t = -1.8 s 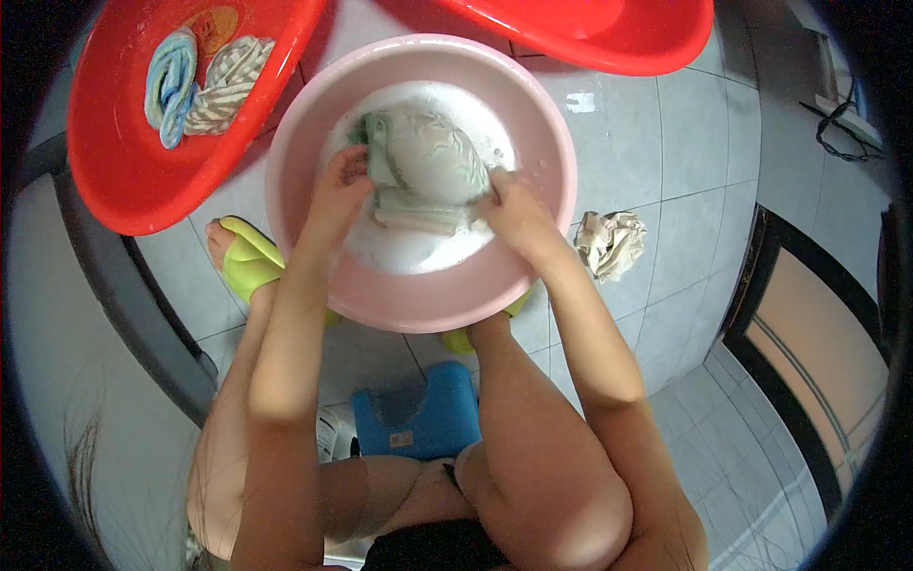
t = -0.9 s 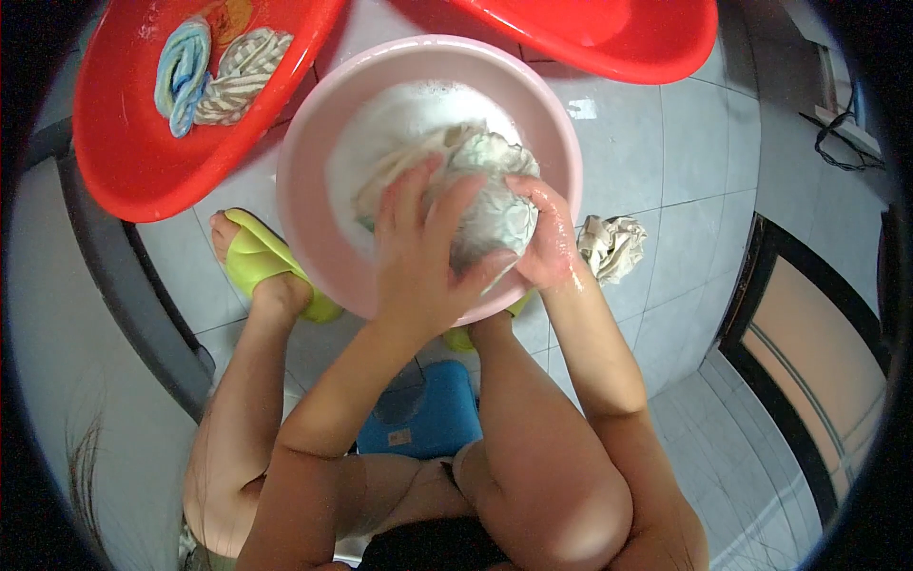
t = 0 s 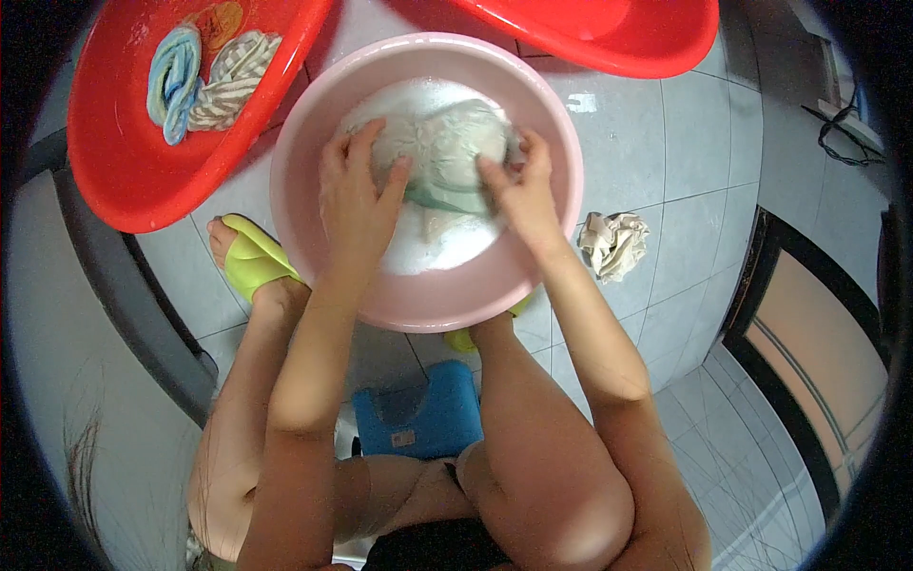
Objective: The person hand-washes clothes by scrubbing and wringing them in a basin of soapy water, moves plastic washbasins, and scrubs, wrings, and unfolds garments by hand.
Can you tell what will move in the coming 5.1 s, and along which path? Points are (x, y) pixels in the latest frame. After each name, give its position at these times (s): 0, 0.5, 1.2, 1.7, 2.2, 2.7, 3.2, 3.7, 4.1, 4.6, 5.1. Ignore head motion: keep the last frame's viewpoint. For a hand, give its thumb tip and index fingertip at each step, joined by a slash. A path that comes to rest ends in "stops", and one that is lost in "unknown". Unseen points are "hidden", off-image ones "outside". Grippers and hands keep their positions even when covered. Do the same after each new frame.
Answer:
pale green garment: (442, 154) (433, 158) (454, 218) (441, 156) (456, 177) (453, 212) (435, 160) (450, 172) (459, 216) (439, 142) (439, 153)
left hand: (396, 160)/(372, 128) (393, 169)/(383, 143) (450, 180)/(440, 170) (421, 164)/(418, 127) (451, 170)/(434, 145) (448, 180)/(433, 172) (419, 175)/(412, 134) (465, 181)/(439, 145) (469, 219)/(456, 211) (406, 157)/(388, 114) (414, 168)/(395, 128)
right hand: (477, 160)/(516, 134) (446, 162)/(457, 121) (457, 154)/(438, 155) (451, 163)/(478, 121) (453, 127)/(449, 140) (458, 176)/(438, 175) (431, 175)/(454, 131) (453, 133)/(448, 135) (463, 168)/(434, 169) (465, 161)/(495, 125) (454, 174)/(491, 130)

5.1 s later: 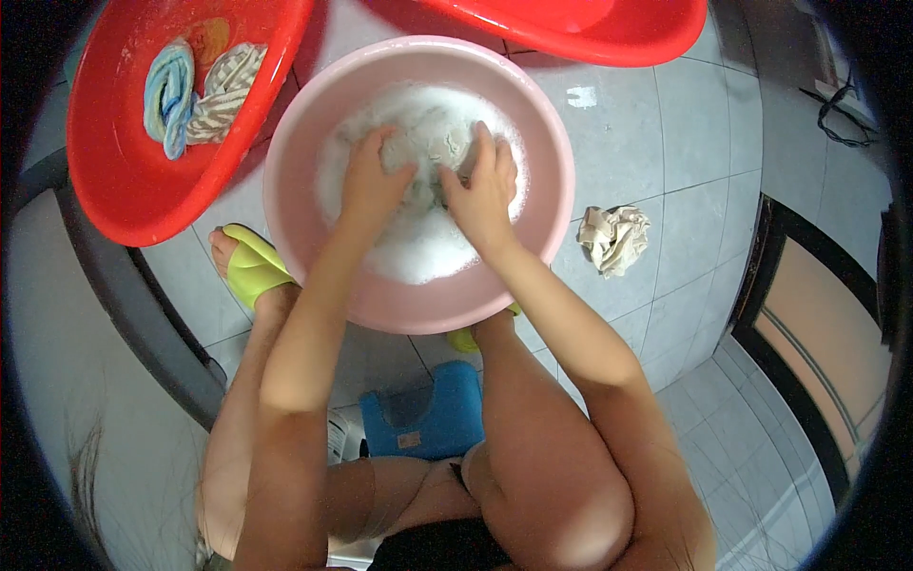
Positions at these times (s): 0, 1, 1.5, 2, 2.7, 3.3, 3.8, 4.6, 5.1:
pale green garment: (429, 154) (464, 163) (428, 188) (455, 155) (431, 147) (438, 138) (455, 141) (471, 150) (478, 145)
left hand: (405, 170)/(385, 132) (411, 247)/(406, 166) (427, 205)/(424, 183) (460, 235)/(432, 195) (373, 160)/(356, 134) (406, 150)/(399, 148) (401, 134)/(393, 133) (473, 230)/(477, 193) (467, 200)/(453, 176)
right hand: (446, 174)/(480, 128) (537, 158)/(491, 139) (462, 179)/(411, 191) (474, 154)/(422, 156) (424, 159)/(396, 185) (406, 151)/(395, 150) (465, 132)/(434, 139) (445, 118)/(409, 137) (449, 161)/(429, 156)

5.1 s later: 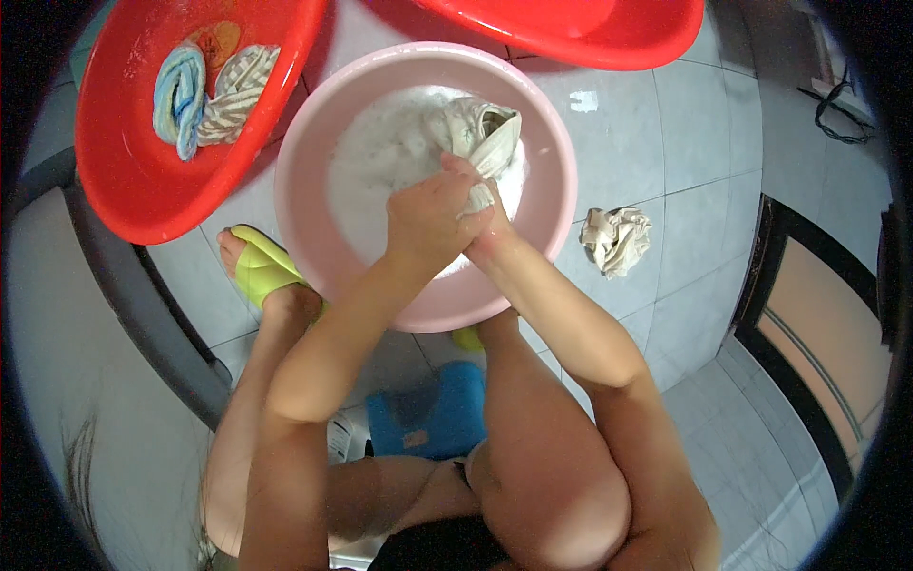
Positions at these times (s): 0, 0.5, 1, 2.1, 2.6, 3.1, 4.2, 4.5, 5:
pale green garment: (478, 147) (484, 163) (434, 143) (457, 149) (443, 148) (437, 143) (477, 150) (461, 168) (451, 211)
left hand: (468, 200)/(454, 178) (456, 242)/(445, 232) (378, 170)/(366, 146) (446, 185)/(437, 169) (381, 155)/(374, 128) (460, 192)/(459, 171) (433, 206)/(455, 181) (439, 250)/(463, 209) (395, 200)/(419, 152)
right hand: (450, 163)/(430, 158) (472, 158)/(437, 165) (440, 143)/(429, 140) (452, 154)/(427, 155) (434, 138)/(420, 146) (433, 143)/(452, 137) (450, 128)/(423, 138) (455, 176)/(438, 176) (464, 246)/(456, 212)

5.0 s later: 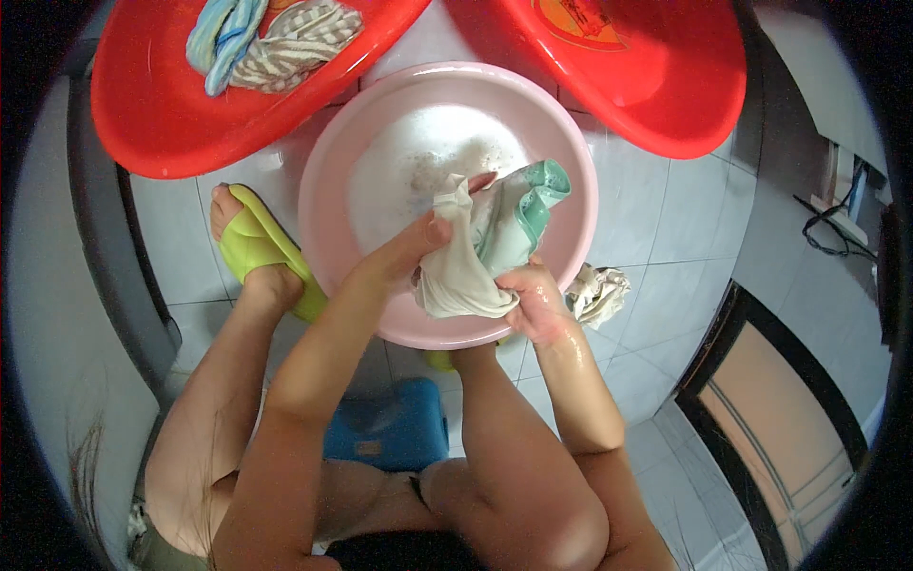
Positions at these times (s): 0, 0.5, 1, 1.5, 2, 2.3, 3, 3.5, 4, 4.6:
pale green garment: (485, 240) (509, 243) (500, 255) (530, 274) (552, 318) (549, 340) (627, 421) (584, 374) (505, 321) (320, 9)
left hand: (452, 217)/(469, 174) (511, 311)/(511, 281) (472, 254)/(399, 195) (527, 301)/(496, 248) (528, 300)/(529, 288) (520, 321)/(528, 310) (535, 402)/(576, 407) (566, 416)/(618, 382) (434, 291)/(495, 290) (225, 32)/(272, 33)
right hand: (485, 275)/(481, 240) (530, 236)/(498, 217) (503, 268)/(534, 222) (562, 254)/(557, 247) (522, 350)/(553, 333) (520, 375)/(547, 374) (596, 526)/(625, 529) (680, 491)/(677, 410) (539, 253)/(515, 213) outside/(371, 0)

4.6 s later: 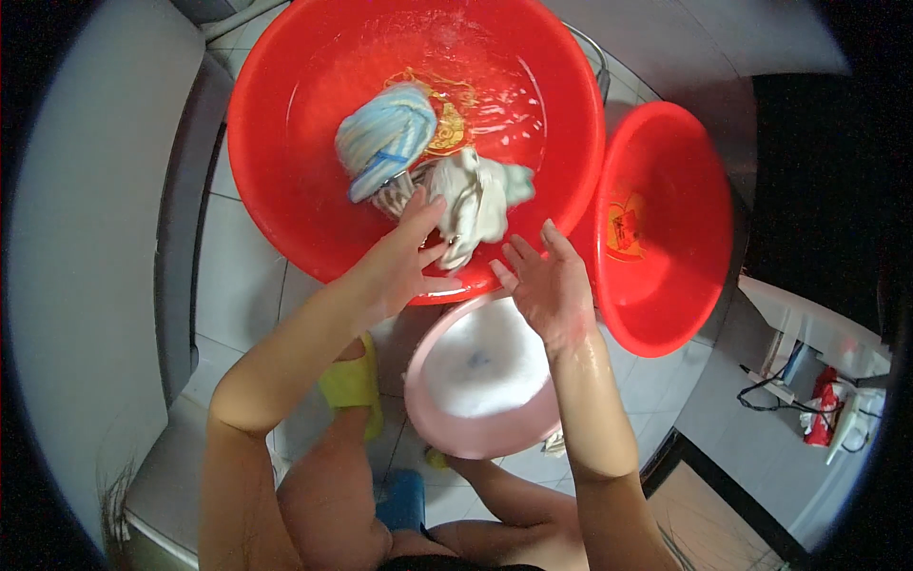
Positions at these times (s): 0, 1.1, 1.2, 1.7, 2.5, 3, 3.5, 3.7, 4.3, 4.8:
light blue underwear: (479, 360) (479, 360) (479, 360) (511, 407) (486, 356) (525, 388) (509, 375) (505, 383) (524, 376) (535, 393)
left hand: (422, 198)/(437, 200) (462, 358)/(466, 322) (456, 366)/(469, 335) (514, 441)/(521, 423) (473, 334)/(488, 309) (530, 419)/(529, 408) (496, 341)/(497, 330) (507, 377)/(512, 347) (494, 366)/(512, 353) (479, 354)/(495, 343)
right hand: (544, 224)/(519, 224) (496, 379)/(500, 372) (497, 376)/(496, 373) (523, 363)/(504, 354) (503, 360)/(507, 351) (519, 371)/(506, 355) (540, 393)/(539, 373) (516, 398)/(542, 370) (527, 407)/(524, 402) (571, 415)/(562, 401)

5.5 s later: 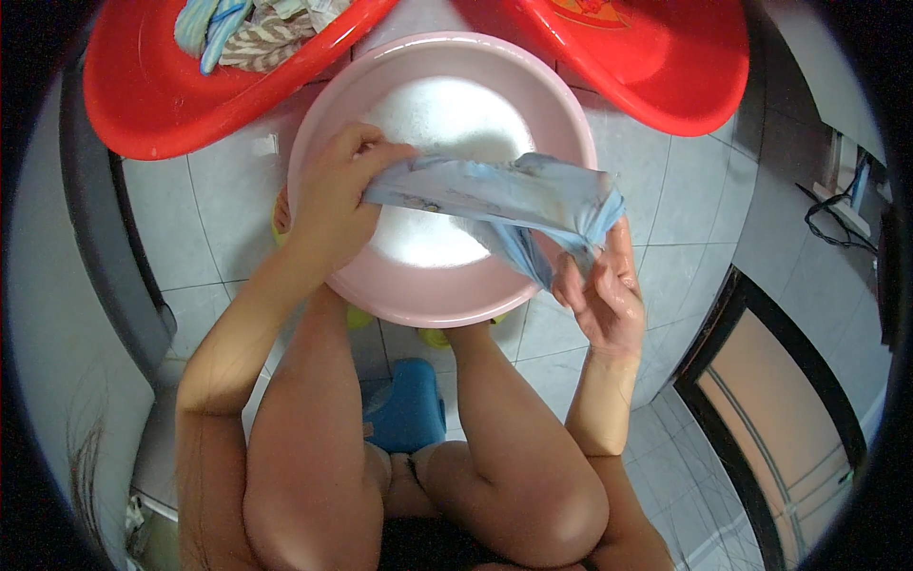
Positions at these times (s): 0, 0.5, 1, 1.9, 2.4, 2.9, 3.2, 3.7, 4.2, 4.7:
light blue underwear: (506, 203) (527, 224) (519, 231) (482, 255) (446, 184) (488, 189) (439, 195) (454, 185) (443, 193) (510, 179)
left hand: (363, 187)/(396, 146) (470, 204)/(475, 181) (437, 254)/(446, 222) (435, 270)/(465, 220) (440, 145)/(446, 113) (504, 204)/(500, 181) (450, 144)/(460, 155) (438, 139)/(434, 139) (476, 146)/(471, 128) (509, 193)/(499, 175)
right hand: (592, 271)/(587, 189) (552, 291)/(555, 188) (550, 286)/(572, 190) (514, 346)/(497, 284) (488, 144)/(492, 135) (485, 144)/(459, 146) (461, 145)/(424, 162) (493, 154)/(483, 157) (484, 129)/(471, 134) (464, 153)/(448, 137)

